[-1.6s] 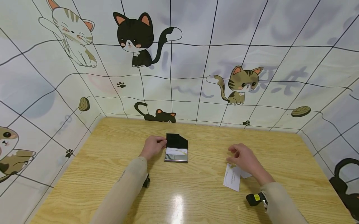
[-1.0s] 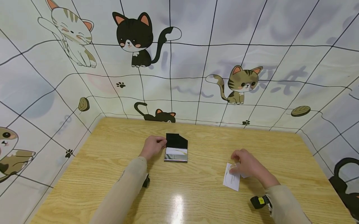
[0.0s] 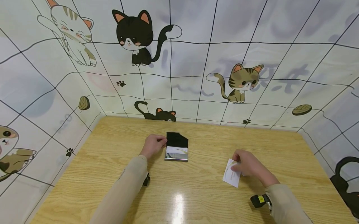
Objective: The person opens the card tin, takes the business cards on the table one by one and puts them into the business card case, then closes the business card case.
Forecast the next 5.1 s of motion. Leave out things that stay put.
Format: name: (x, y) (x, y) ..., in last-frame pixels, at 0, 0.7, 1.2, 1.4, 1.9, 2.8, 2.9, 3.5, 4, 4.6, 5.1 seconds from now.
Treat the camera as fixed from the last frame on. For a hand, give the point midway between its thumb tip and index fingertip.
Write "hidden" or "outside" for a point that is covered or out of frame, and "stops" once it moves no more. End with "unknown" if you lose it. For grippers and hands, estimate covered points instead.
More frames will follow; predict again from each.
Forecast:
white business card: (232, 173) (225, 168) (218, 157) (213, 152) (202, 147) (185, 145) (183, 146) (178, 147) (177, 147) (176, 149) (177, 150)
right hand: (235, 166) (232, 159) (228, 153) (225, 150) (213, 145) (197, 145) (195, 145) (190, 145) (188, 144) (188, 147) (188, 150)

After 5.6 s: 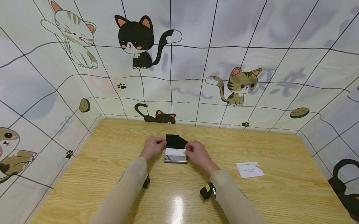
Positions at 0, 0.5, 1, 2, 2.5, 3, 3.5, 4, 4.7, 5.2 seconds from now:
white business card: (250, 170) (250, 170) (250, 170) (250, 170) (249, 169) (250, 169) (251, 169) (249, 166) (242, 162) (227, 155)
right hand: (188, 151) (196, 150) (216, 149) (244, 158) (256, 166) (257, 169) (260, 165) (258, 160) (246, 153) (235, 149)

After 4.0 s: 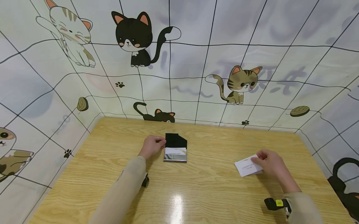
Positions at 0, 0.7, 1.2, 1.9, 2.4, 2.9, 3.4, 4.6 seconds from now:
white business card: (248, 166) (242, 162) (227, 155) (208, 148) (198, 145) (190, 145) (182, 147) (176, 148)
right hand: (257, 159) (246, 152) (235, 148) (218, 146) (209, 145) (201, 146) (194, 148) (187, 146)

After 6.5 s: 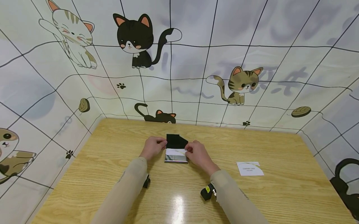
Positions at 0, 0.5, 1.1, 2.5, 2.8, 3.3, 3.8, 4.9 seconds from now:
white business card: (250, 169) (250, 169) (250, 169) (249, 168) (250, 168) (249, 168) (247, 168) (222, 157)
right hand: (188, 153) (193, 151) (215, 149) (256, 163) (258, 166) (257, 169) (256, 165) (234, 154)

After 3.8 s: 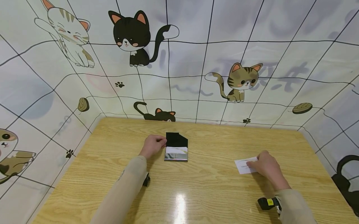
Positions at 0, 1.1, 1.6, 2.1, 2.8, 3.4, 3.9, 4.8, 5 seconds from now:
white business card: (247, 166) (221, 156) (210, 152) (199, 148) (187, 147) (181, 146) (177, 146) stops
right hand: (256, 163) (234, 152) (222, 148) (212, 144) (200, 143) (193, 143) (189, 144) (187, 146) (188, 147)

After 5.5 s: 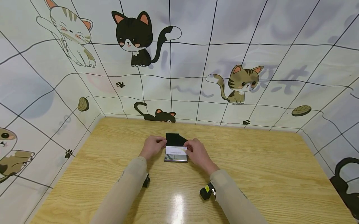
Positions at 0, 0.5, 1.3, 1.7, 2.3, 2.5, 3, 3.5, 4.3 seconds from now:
left hand: (169, 142) (169, 142) (169, 142) (169, 141) (169, 142) (168, 142) (168, 145) (168, 148) (169, 152)
right hand: (187, 150) (188, 151) (188, 151) (190, 152) (189, 157) (189, 158) (189, 158) stops

